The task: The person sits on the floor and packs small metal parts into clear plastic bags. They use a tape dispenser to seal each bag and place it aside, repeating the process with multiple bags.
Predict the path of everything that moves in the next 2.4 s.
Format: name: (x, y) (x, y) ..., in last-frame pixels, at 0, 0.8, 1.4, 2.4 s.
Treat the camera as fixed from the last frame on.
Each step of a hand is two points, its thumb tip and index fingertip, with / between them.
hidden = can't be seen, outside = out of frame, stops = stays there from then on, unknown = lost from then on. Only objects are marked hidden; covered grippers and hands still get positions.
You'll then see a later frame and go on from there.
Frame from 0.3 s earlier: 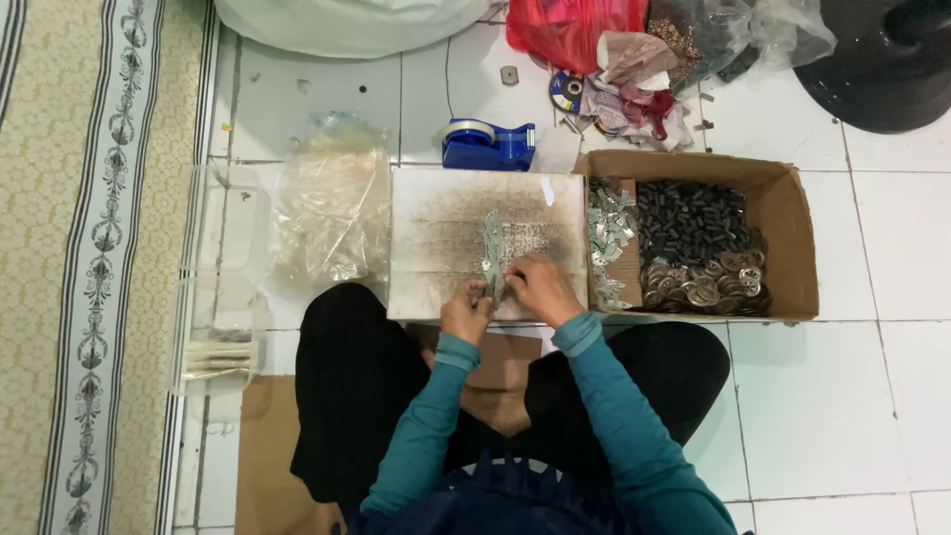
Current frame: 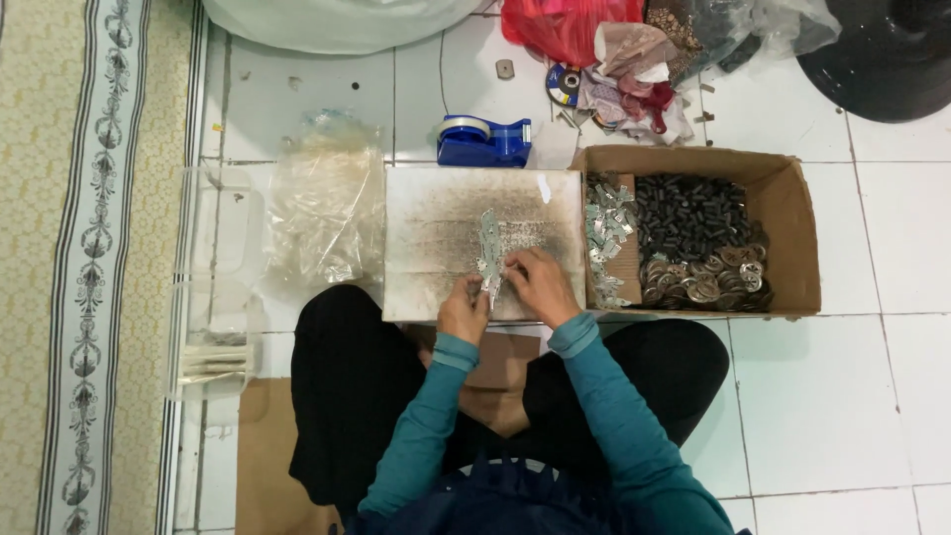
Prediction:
left hand: (484, 294)/(479, 279) (587, 277)/(584, 285) (595, 274)/(593, 283) (558, 269)/(559, 262)
right hand: (506, 275)/(508, 267) (623, 284)/(622, 282) (626, 295)/(625, 295) (636, 272)/(632, 267)

